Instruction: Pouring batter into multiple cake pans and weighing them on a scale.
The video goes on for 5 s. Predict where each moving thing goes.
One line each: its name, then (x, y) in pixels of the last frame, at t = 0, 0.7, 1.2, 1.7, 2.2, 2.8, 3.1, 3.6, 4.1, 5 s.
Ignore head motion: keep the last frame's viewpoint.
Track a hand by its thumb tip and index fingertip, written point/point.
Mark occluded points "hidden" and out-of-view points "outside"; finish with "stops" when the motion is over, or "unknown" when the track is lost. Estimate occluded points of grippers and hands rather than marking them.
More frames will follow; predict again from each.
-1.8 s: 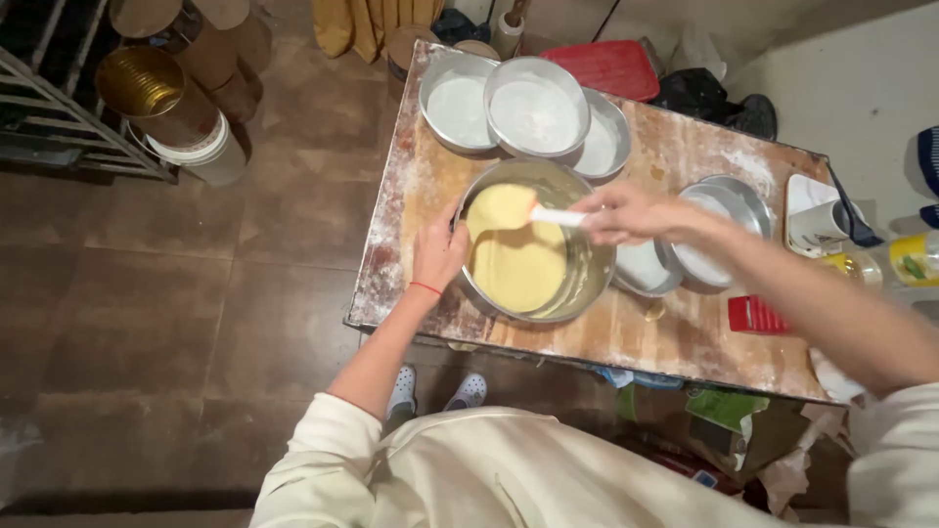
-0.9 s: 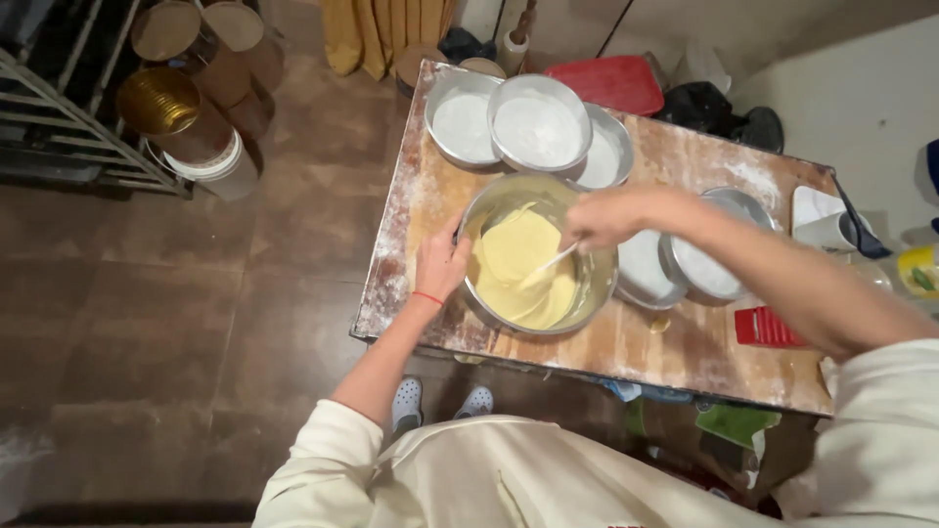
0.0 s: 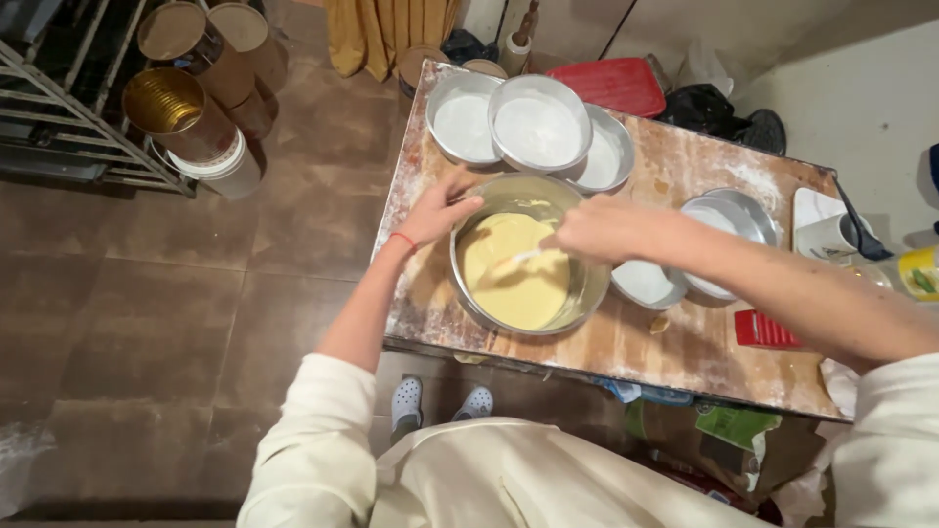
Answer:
steel mixer bowl with handle: (530, 255) (526, 250) (513, 249) (513, 247) (514, 246) (508, 243) (510, 248) (509, 245) (521, 243) (504, 245)
orange spatula with white handle: (536, 254) (475, 232) (505, 209) (555, 225) (558, 232) (477, 248) (530, 231) (501, 243) (536, 264) (574, 259)
left hand: (479, 201)/(467, 164) (451, 244)/(440, 241) (442, 203)/(432, 215) (445, 260)/(437, 265) (439, 228)/(429, 233) (435, 238)/(424, 240) (428, 243)/(417, 238) (460, 295)/(417, 275) (489, 246)/(490, 238) (440, 224)/(439, 206)
right hand: (574, 248)/(544, 249) (508, 233)/(510, 230) (545, 208)/(523, 198) (580, 224)/(583, 225) (593, 231)/(571, 230) (509, 247)/(500, 240) (571, 219)/(549, 222) (555, 241)/(516, 237) (591, 291)/(562, 270) (616, 296)/(603, 273)

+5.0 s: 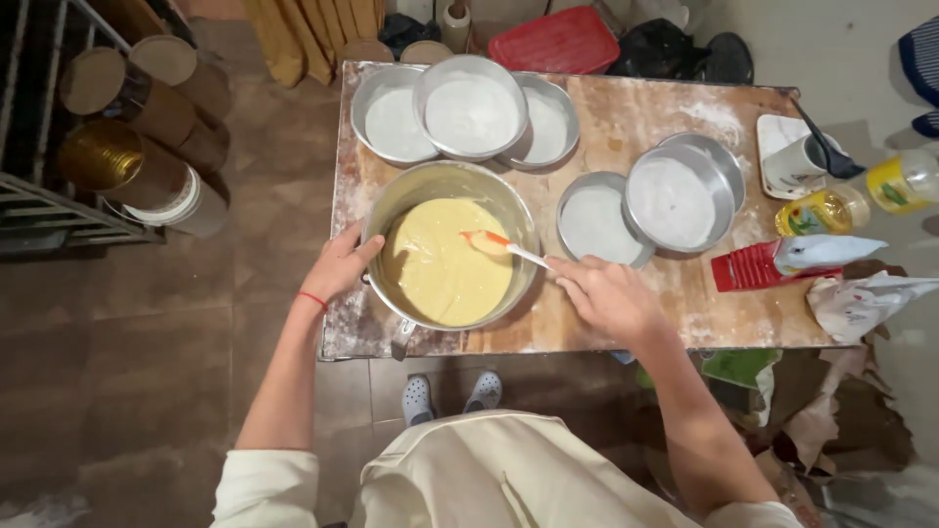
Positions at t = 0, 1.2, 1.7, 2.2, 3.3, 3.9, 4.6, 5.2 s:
steel mixer bowl with handle: (452, 245) (532, 267) (531, 267) (534, 268) (536, 284) (537, 283) (469, 313) (304, 177)
orange spatula with white handle: (516, 251) (551, 268) (554, 263) (552, 265) (568, 258) (570, 253) (529, 270) (419, 173)
round metal cake pan: (469, 107) (469, 107) (376, 179) (403, 224) (417, 222) stops
left hand: (379, 239)/(378, 218) (437, 127)/(429, 144) (336, 215)/(335, 213) (374, 257)/(370, 267) (467, 366)/(448, 357) (444, 284)/(456, 242) (412, 282)/(405, 237) (290, 93)/(304, 56)
right hand: (565, 281)/(549, 259) (598, 304)/(583, 278) (603, 297)/(590, 274) (601, 297)/(585, 275) (624, 265)/(599, 252) (627, 265)/(607, 251) (597, 278)/(570, 263) (488, 195)/(463, 176)

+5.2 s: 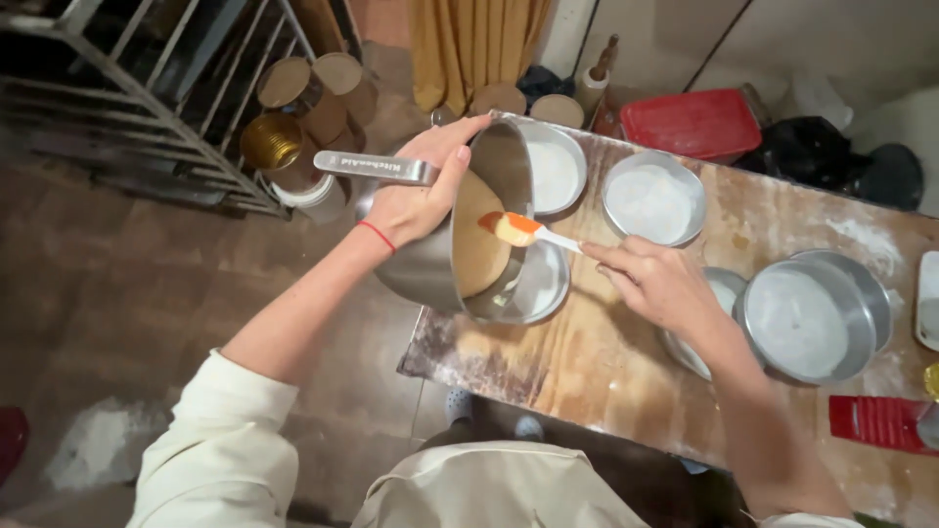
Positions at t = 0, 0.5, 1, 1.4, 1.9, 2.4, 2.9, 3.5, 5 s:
steel mixer bowl with handle: (452, 220) (454, 217) (455, 222) (449, 221) (445, 220) (448, 217) (442, 191) (433, 189) (501, 100)
orange spatula with white handle: (546, 235) (554, 225) (579, 245) (581, 260) (576, 251) (558, 247) (560, 283) (580, 281) (546, 283)
left hand: (465, 151)/(483, 120) (468, 152)/(484, 128) (473, 160)/(489, 136) (471, 164)/(485, 137) (453, 164)/(470, 135) (420, 172)/(440, 138) (374, 152)/(391, 111) (361, 151)/(381, 110) (518, 43)/(531, 29)
right hand: (607, 272)/(587, 248) (618, 270)/(593, 244) (638, 284)/(618, 260) (632, 290)/(618, 270) (616, 272)/(602, 256) (615, 269)/(584, 250) (597, 296)/(579, 279) (616, 301)/(604, 286) (594, 326)/(578, 298)

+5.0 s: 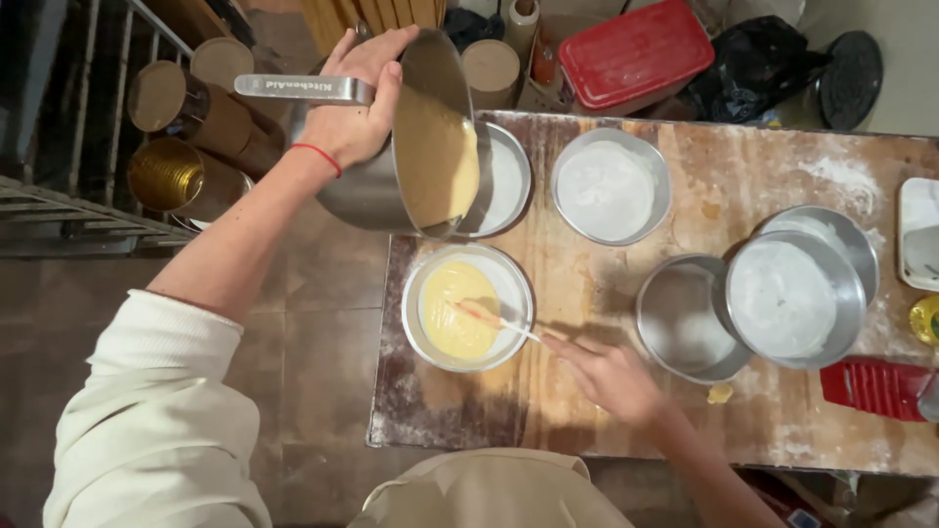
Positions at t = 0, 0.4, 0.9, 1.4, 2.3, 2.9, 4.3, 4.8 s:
steel mixer bowl with handle: (396, 139) (395, 147) (398, 136) (394, 132) (379, 102) (354, 104) (593, 103) (650, 134)
orange spatula with white handle: (506, 324) (530, 321) (542, 215) (534, 150) (512, 186) (522, 184) (748, 147) (772, 184)
left hand: (396, 65)/(411, 34) (394, 80)/(408, 45) (409, 69)/(421, 32) (400, 66)/(416, 28) (305, 66)/(310, 14) (243, 71)/(250, 12) (586, 14)/outside (704, 71)/(720, 31)
right hand: (568, 365)/(545, 335) (579, 346)/(563, 327) (603, 253)/(580, 242) (572, 173)/(560, 156) (561, 201)/(543, 184) (556, 208)/(546, 192) (770, 206)/(752, 176) (772, 230)/(767, 201)

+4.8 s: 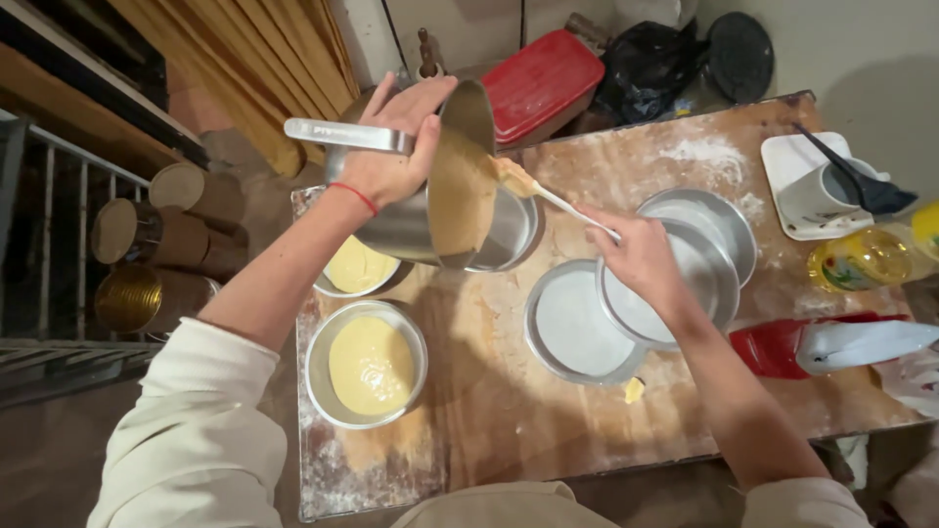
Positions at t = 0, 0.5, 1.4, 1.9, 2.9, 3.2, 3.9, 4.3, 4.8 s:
steel mixer bowl with handle: (421, 179) (425, 171) (404, 174) (394, 149) (321, 190) (312, 211) (302, 305) (261, 345) (230, 384)
orange spatula with white handle: (546, 194) (551, 194) (521, 182) (500, 214) (528, 188) (433, 203) (372, 392) stops
round metal cake pan: (671, 283) (671, 283) (671, 283) (671, 283) (671, 283) (671, 283) (664, 279) (673, 269) (488, 421)
left hand: (435, 119)/(448, 82) (452, 119)/(470, 78) (420, 124)/(436, 78) (354, 118)/(355, 70) (207, 191)/(212, 138) (196, 217)/(200, 163) (160, 335)/(193, 250) (95, 410)/(133, 307) (31, 478)/(71, 355)
right hand: (592, 229)/(580, 204) (600, 230)/(584, 208) (570, 196)/(554, 186) (566, 229)/(538, 214) (596, 218)/(587, 201) (549, 221)/(535, 194) (688, 326)/(714, 313) (713, 317)/(723, 309) (546, 424)/(550, 397)

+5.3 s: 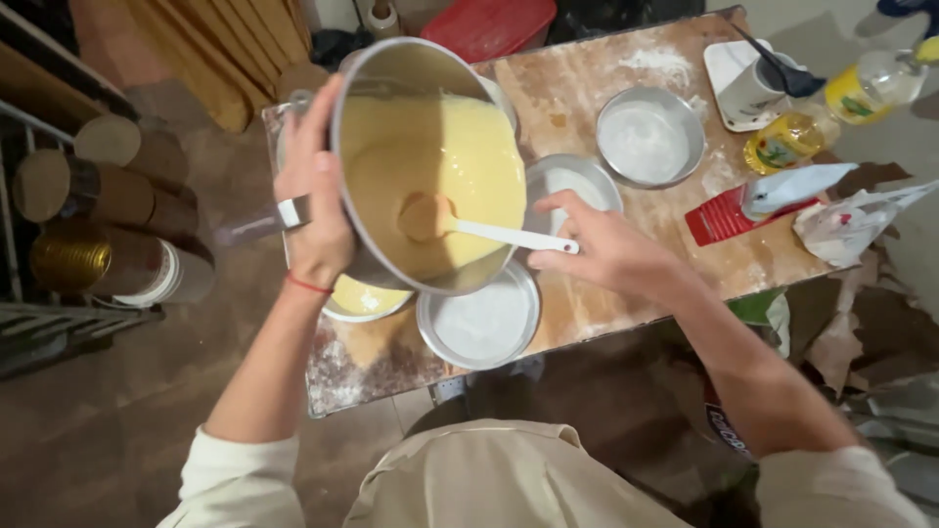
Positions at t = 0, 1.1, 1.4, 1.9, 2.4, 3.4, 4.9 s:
steel mixer bowl with handle: (423, 167) (581, 143) (567, 145) (572, 145) (570, 140) (577, 134) (565, 139)
orange spatula with white handle: (484, 230) (723, 133) (707, 164) (686, 176) (682, 179) (684, 167) (659, 177)
left hand: (318, 153)/(331, 84) (601, 109)/(612, 61) (593, 110)/(605, 62) (607, 112)/(619, 63) (611, 108)/(623, 59) (621, 102)/(635, 49) (583, 107)/(590, 49)
right hand: (538, 251)/(539, 202) (766, 177)/(734, 147) (736, 203)/(718, 181) (715, 207)/(695, 186) (712, 208)/(689, 186) (711, 188)/(687, 170) (702, 197)/(672, 178)

